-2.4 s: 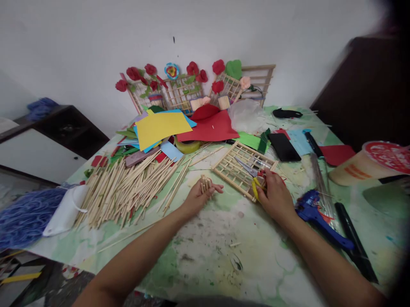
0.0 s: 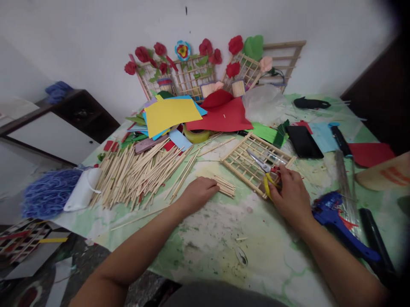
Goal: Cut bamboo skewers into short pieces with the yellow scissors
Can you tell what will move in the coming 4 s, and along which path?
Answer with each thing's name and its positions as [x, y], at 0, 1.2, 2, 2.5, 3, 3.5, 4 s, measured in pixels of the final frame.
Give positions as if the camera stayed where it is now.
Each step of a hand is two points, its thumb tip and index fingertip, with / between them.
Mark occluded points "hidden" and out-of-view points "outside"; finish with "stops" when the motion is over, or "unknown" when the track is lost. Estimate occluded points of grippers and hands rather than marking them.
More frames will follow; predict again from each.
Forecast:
yellow and red scissors: [269, 172] [268, 171] [268, 172] [267, 174] [274, 179] stops
long bamboo skewer: hidden hidden [184, 165] [210, 200] [223, 227] [223, 235] [223, 235]
left hand: [218, 190]/[219, 191] [194, 172]/[196, 174] [181, 169]/[180, 172] [216, 188]/[214, 192] [235, 209]/[235, 212] stops
right hand: [270, 182]/[277, 165] [269, 182]/[276, 167] [269, 182]/[276, 167] [268, 183]/[271, 166] [244, 199]/[237, 185] [239, 202]/[232, 189] [239, 203]/[231, 190]

